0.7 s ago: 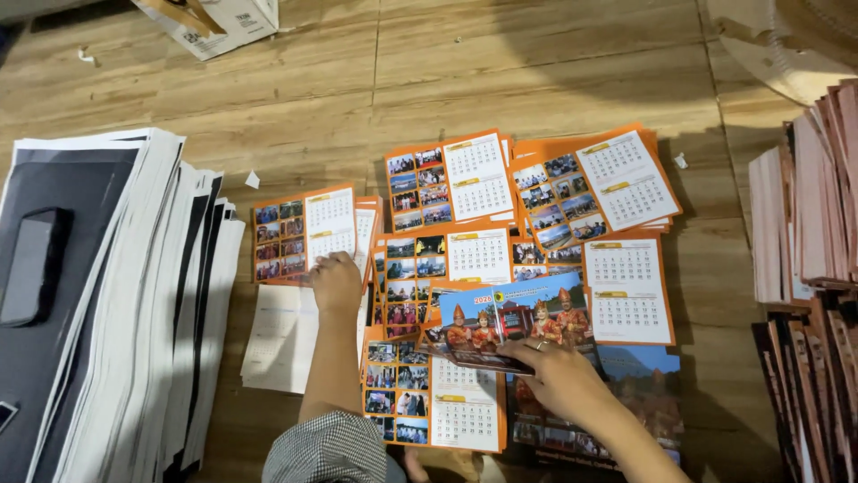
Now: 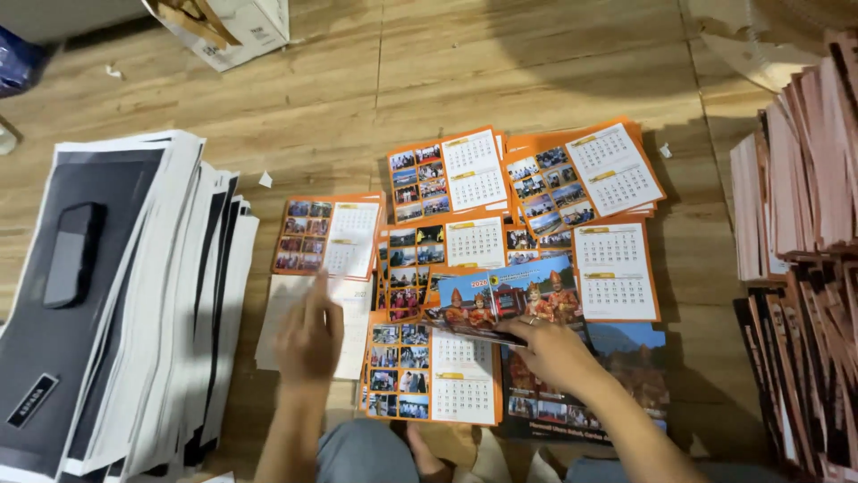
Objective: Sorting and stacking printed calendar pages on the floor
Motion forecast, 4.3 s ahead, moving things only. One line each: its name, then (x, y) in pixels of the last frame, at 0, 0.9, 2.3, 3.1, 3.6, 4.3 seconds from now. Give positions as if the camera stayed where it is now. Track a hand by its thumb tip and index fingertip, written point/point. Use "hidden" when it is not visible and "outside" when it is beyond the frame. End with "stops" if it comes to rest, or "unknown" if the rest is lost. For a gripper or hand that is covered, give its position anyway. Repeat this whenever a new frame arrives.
bunch of calendar pages with blue cover: (507, 306) (515, 279) (464, 345) (455, 353) (521, 338) (630, 320)
orange calendar page with photos: (327, 237) (430, 351) hidden hidden hidden hidden
white year-overview calendar page: (316, 326) (316, 326) (309, 322) (304, 328) (310, 328) (429, 372)
left hand: (326, 297)/(324, 273) (406, 384)/(403, 360) (335, 379)/(323, 348) (324, 367)/(322, 367) (334, 366)/(337, 353) (449, 436)/(456, 409)
right hand: (518, 352)/(497, 327) (546, 336)/(549, 318) (486, 399)/(454, 359) (476, 401)/(447, 366) (546, 377)/(530, 363) (636, 389)/(648, 375)

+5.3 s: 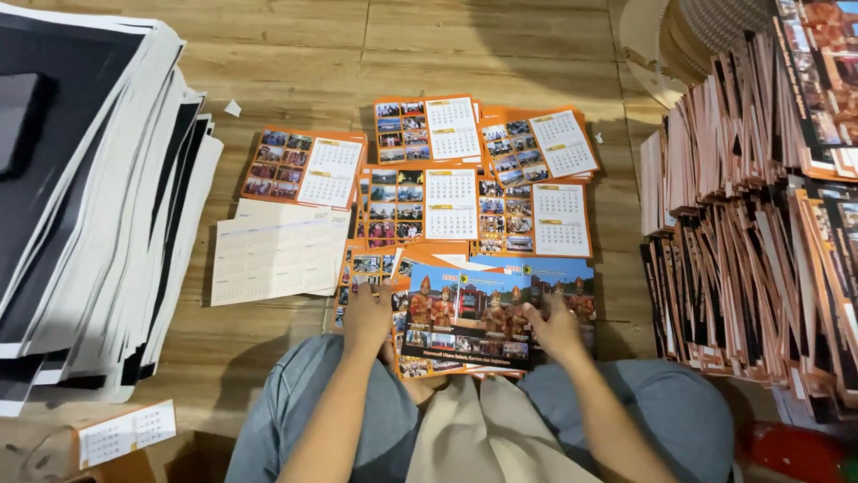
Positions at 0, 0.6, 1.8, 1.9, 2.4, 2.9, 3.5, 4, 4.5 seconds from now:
bunch of calendar pages with blue cover: (469, 317) (460, 316) (481, 288) (477, 294) (486, 299) (483, 293) (488, 293) (511, 357) (515, 365)
left hand: (392, 282)/(380, 296) (391, 286)/(385, 296) (423, 293)/(405, 262) (425, 293)/(410, 265) (439, 301)/(422, 257) (444, 302)/(416, 252) (444, 309)/(421, 259) (516, 372)/(495, 316) (535, 367)/(492, 316)
right hand: (520, 308)/(534, 303) (523, 306)/(526, 310) (530, 308)/(547, 280) (526, 306)/(541, 280) (518, 307)/(552, 266) (512, 303)/(552, 264) (525, 293)/(540, 278) (516, 299)/(503, 304) (504, 303)/(495, 304)

